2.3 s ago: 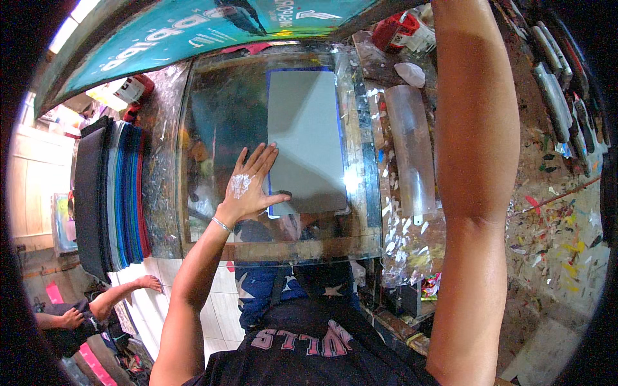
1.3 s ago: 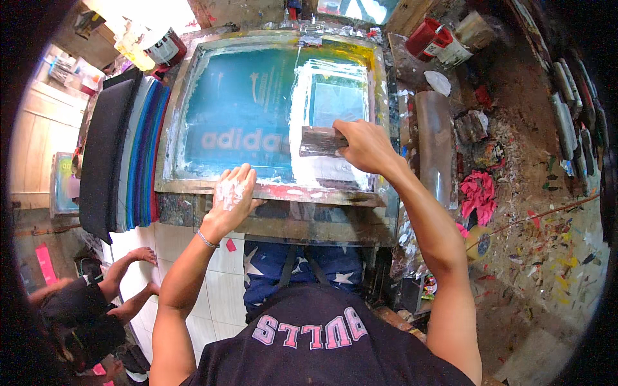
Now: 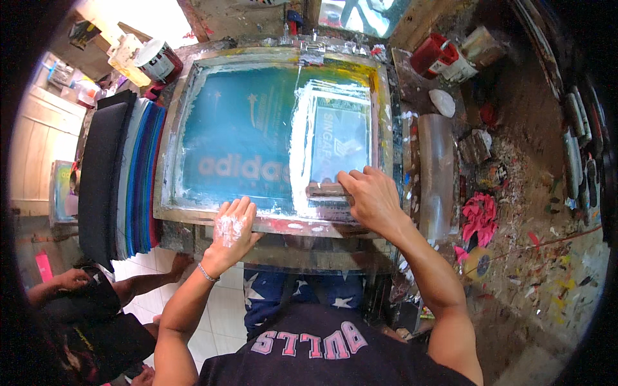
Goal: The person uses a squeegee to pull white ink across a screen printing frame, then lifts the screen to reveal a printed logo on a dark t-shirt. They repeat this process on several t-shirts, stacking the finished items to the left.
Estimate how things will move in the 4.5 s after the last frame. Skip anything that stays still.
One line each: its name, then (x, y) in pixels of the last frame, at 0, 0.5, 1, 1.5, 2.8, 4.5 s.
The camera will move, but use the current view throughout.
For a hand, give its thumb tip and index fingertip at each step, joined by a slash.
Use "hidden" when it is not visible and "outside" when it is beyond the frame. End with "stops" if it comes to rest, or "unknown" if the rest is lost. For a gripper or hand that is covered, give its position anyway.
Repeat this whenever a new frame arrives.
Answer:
wooden screen printing frame with teal mesh: (275, 138) (266, 141) (273, 140) (270, 139) (278, 137) (271, 18)
wooden squeegee: (333, 189) (324, 77) (330, 195) (332, 184) (331, 165) hidden
left hand: (257, 234)/(251, 215) (258, 238)/(252, 216) (259, 231)/(252, 213) (259, 228)/(251, 212) (255, 230)/(248, 214) (282, 108)/(280, 84)
right hand: (353, 187)/(348, 178) (340, 86)/(329, 71) (351, 193)/(342, 185) (357, 188)/(351, 179) (351, 169)/(347, 162) outside

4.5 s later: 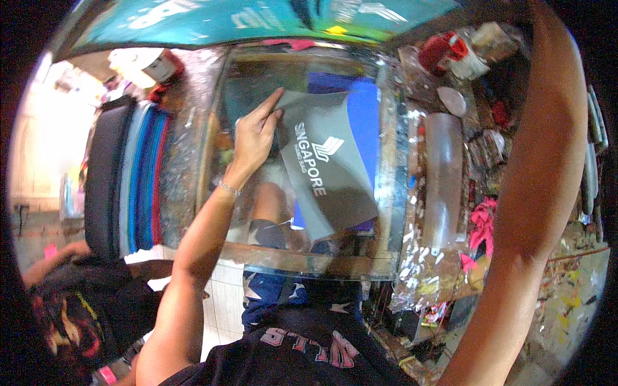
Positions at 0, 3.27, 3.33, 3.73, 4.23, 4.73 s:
wooden screen printing frame with teal mesh: (261, 17) hidden hidden (271, 138) stops
wooden squeegee: hidden hidden hidden (328, 175) (326, 208) (337, 92)
left hand: (279, 109)/(276, 84) (271, 145)/(207, 80) (230, 104)/(151, 51) (256, 230)/(253, 211) (259, 232)/(259, 214) (258, 236)/(257, 220)

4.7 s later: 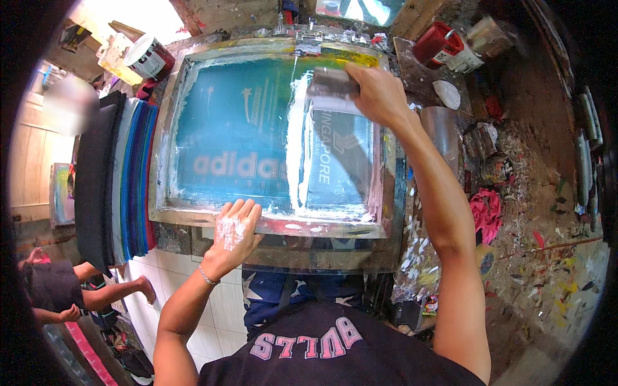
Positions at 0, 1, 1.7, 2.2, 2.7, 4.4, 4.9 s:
wooden screen printing frame with teal mesh: (272, 133) (269, 133) (258, 133) (264, 60) outside hidden hidden
wooden squeegee: (335, 85) (330, 101) (337, 183) hidden hidden hidden hidden
blue fabric bag: (353, 161) (353, 161) (353, 161) (353, 161) (334, 146) hidden hidden
left hand: (257, 234)/(256, 217) (258, 235)/(256, 216) (253, 219)/(235, 197) (277, 92)/(270, 79) (309, 88)/(310, 78) (302, 207)/(301, 155) (302, 204)/(299, 151)
right hand: (357, 88)/(349, 80) (351, 108)/(347, 98) (358, 191)/(366, 176) unknown

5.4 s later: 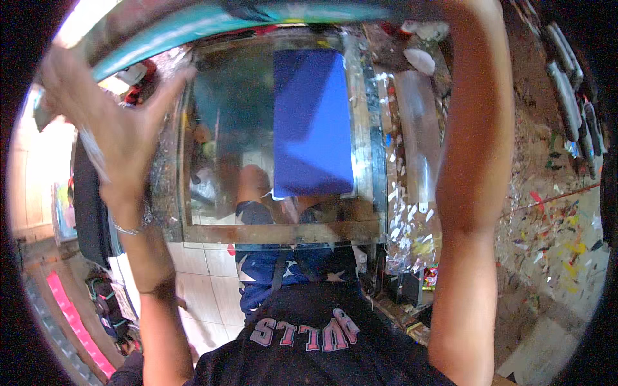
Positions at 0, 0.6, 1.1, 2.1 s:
wooden screen printing frame with teal mesh: (227, 19) (243, 120) stops
wooden squeegee: hidden (303, 140) (304, 97) (300, 145)
left hand: (186, 73)/(91, 37) (246, 208)/(242, 190) (246, 216)/(242, 195) (248, 215)/(243, 197)
right hand: outside (320, 149)/(318, 132) (323, 101)/(316, 95) (323, 141)/(317, 134)

